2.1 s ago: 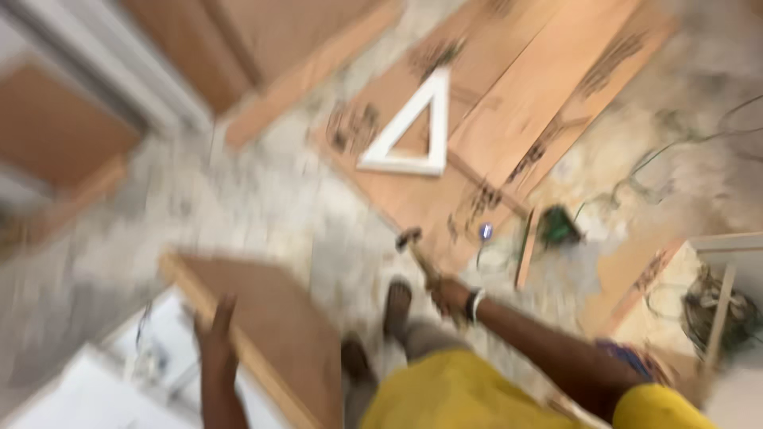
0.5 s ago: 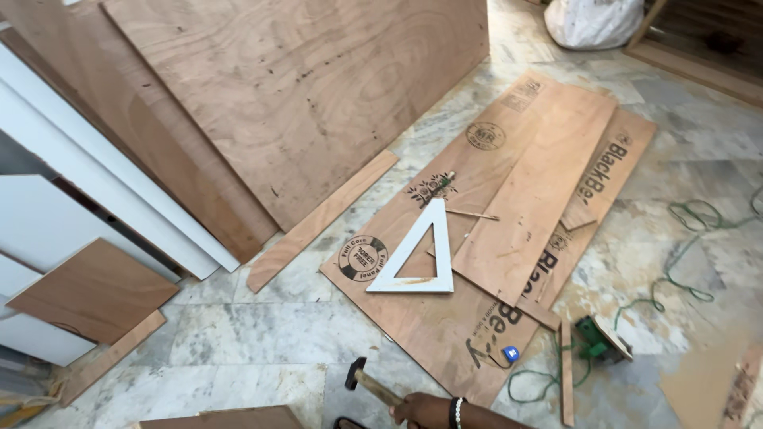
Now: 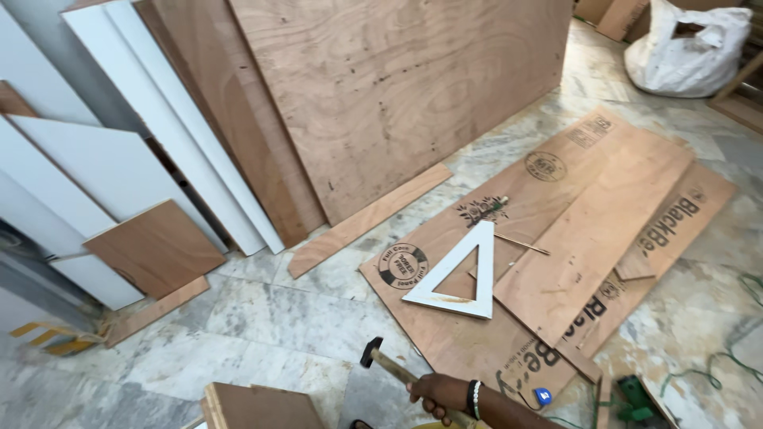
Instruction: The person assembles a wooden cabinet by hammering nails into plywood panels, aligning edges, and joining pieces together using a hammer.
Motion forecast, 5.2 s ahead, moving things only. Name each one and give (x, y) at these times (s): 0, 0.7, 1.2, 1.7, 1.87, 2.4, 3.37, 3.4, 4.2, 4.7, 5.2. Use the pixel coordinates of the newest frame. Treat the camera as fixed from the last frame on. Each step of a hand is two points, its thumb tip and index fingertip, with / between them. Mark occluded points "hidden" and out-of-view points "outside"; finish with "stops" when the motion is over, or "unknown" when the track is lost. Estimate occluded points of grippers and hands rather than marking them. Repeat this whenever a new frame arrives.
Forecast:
wooden-handled hammer: (411, 381) (335, 316) (324, 256) (215, 294) (196, 332) (147, 372) (188, 374) (186, 375) (129, 374) outside outside
right hand: (408, 386)/(415, 403) (336, 320)/(342, 334) (325, 252)/(331, 267) (226, 290)/(243, 296) (212, 326)/(228, 322) (172, 356)/(177, 348) (207, 349)/(207, 344) (204, 351)/(205, 345) (162, 355)/(168, 351) outside outside

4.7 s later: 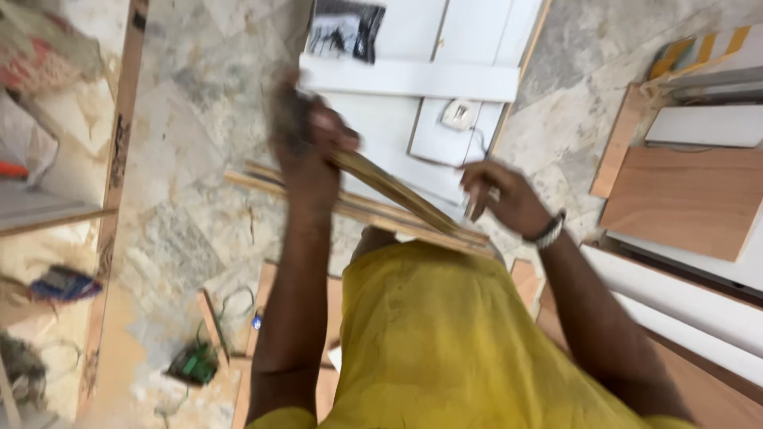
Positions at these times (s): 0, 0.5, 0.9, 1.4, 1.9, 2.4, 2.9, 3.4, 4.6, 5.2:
wooden-handled hammer: (372, 176) (354, 272) (395, 236) (529, 181) (382, 159) (430, 88) (463, 100) stops
long plywood strip with white backing: outside outside outside outside outside outside outside outside (513, 167) (524, 98)
left hand: (336, 116)/(303, 74) (361, 226)/(323, 201) (417, 229)/(382, 205) (531, 190)/(519, 145) (422, 154)/(435, 134) (481, 108)/(462, 83) (494, 110)/(480, 110) (499, 1)/(474, 31) (685, 335)/(611, 275) (698, 263)/(601, 239)
right hand: (467, 188)/(462, 171) (395, 195)/(372, 183) (496, 155)/(489, 148) (603, 198)/(593, 195) (579, 167)/(574, 157) outside outside outside (509, 194)/(496, 186) (499, 190)/(464, 191)

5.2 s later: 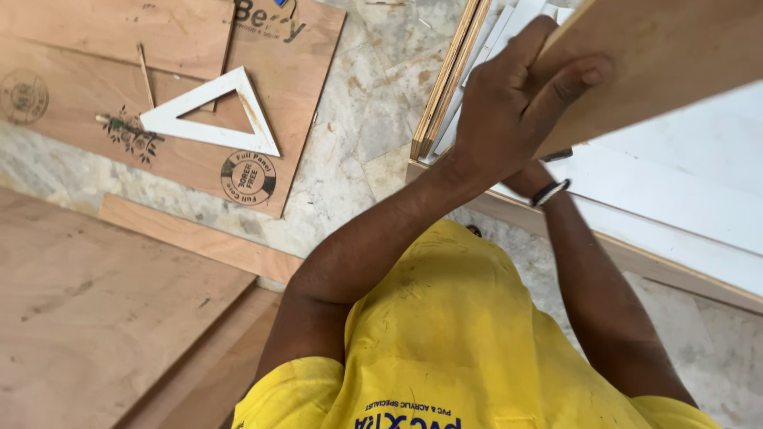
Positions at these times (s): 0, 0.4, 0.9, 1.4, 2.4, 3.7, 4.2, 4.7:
long plywood strip with white backing: (638, 77) (609, 63) (590, 65) (605, 73) (575, 133) (493, 174) (521, 212) (511, 170)
left hand: (597, 77)/(577, 58) (557, 68)/(541, 43) (510, 88)/(501, 69) (448, 129)/(435, 92) (420, 151)/(431, 106) (412, 157)/(446, 129) (420, 148)/(448, 130) (409, 147)/(437, 138)
right hand: (478, 160)/(479, 129) (464, 165)/(462, 149) (448, 156)/(451, 127) (455, 166)/(460, 158) (453, 164)/(461, 158) (538, 148)/(565, 130) (534, 215)/(555, 198) (521, 182)/(524, 158)

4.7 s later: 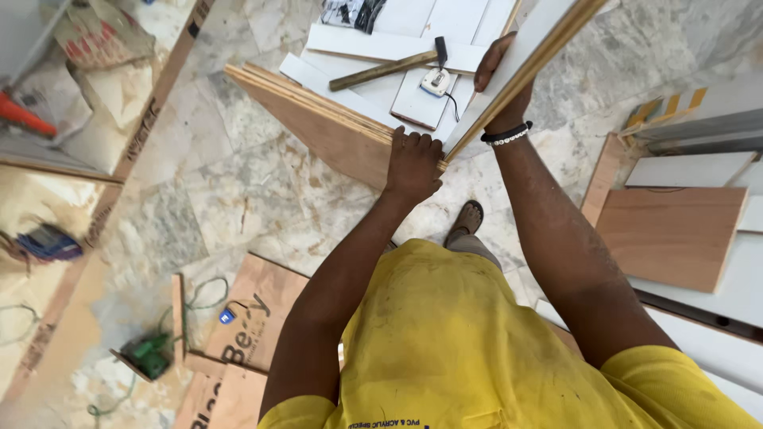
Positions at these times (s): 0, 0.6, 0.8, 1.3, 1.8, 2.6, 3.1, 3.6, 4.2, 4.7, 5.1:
wooden-handled hammer: (387, 68) (387, 68) (387, 68) (387, 68) (387, 68) (387, 68) (378, 71) (457, 34) (465, 8) outside outside
long plywood strip with white backing: (525, 66) (593, 66) (633, 73) (538, 13) outside outside stops
left hand: (438, 180)/(435, 152) (436, 176)/(435, 142) (426, 137)/(405, 99) (361, 107)/(298, 110) (349, 116)/(300, 118) (347, 115)/(302, 116) (347, 109)/(299, 118) (444, 47)/(376, 22) outside (338, 32)/(338, 35) (342, 26)/(340, 27)
right hand: (531, 59)/(496, 60) (634, 1)/(616, 30) (653, 2)/(641, 36) outside/(566, 17) outside outside (409, 78)/(396, 58) (437, 55)/(428, 53) (442, 6)/(436, 16) outside outside

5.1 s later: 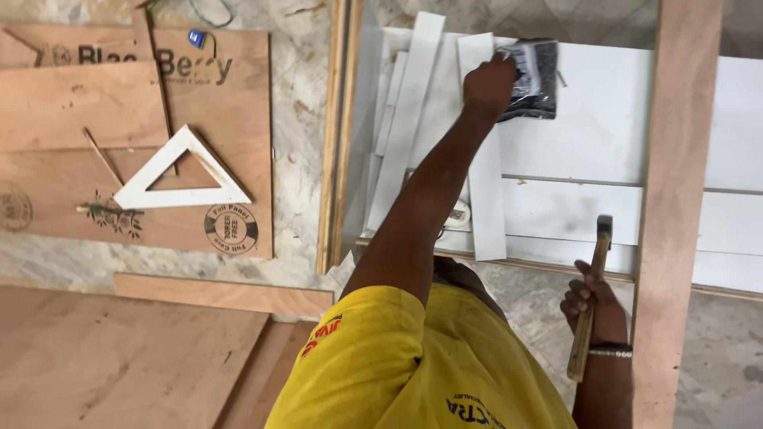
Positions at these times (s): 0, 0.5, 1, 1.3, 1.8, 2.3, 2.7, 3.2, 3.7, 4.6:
wooden-handled hammer: (589, 298) (521, 267) (405, 254) (392, 244) (369, 267) (360, 278) (362, 292) (269, 271) (268, 167) (315, 167)
small metal nail: hidden (456, 112) (286, 173) (263, 197) hidden hidden hidden hidden hidden (351, 224)
left hand: (506, 76)/(506, 73) (437, 116)/(446, 122) (270, 170)/(281, 172) (252, 194)/(261, 194) (318, 219)/(323, 218) (360, 243)/(361, 240) (362, 247)/(359, 240) (322, 314)/(332, 312) (346, 234)/(351, 236) (360, 238)/(364, 238)
right hand: (589, 277)/(577, 266) (509, 254)/(505, 236) (388, 251)/(394, 230) (375, 241)/(380, 220) (357, 265)/(372, 255) (365, 284)/(365, 273) (365, 303)/(360, 292) (277, 284)/(289, 286) (258, 173)/(265, 175) (301, 163)/(304, 163)

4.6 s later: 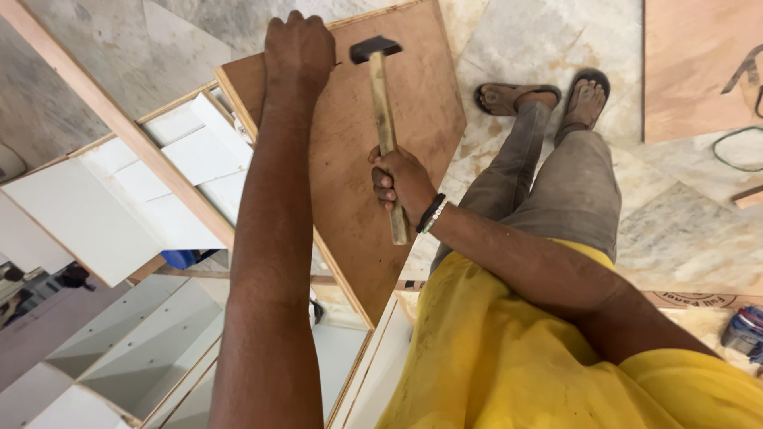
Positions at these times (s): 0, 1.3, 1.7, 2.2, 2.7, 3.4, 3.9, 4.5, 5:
wooden-handled hammer: (386, 141) (598, 148) (453, 191) (417, 170) (398, 151) (518, 135) (485, 148) (496, 126) (490, 160)
small metal nail: (337, 63) hidden hidden hidden (315, 68) stops
left hand: (318, 51)/(315, 52) (276, 213)/(309, 168) (307, 153)/(337, 112) (246, 76)/(270, 38) (230, 41)/(313, 64) (224, 38)/(306, 62) (226, 36)/(306, 65) (232, 36)/(308, 62) (232, 35)/(306, 64)
right hand: (378, 163)/(374, 164) (597, 157)/(582, 161) (464, 201)/(448, 204) (427, 190)/(413, 186) (390, 187)/(384, 183) (494, 171)/(479, 166) (475, 181)/(461, 170) (464, 182)/(452, 175) (460, 180)/(456, 171)

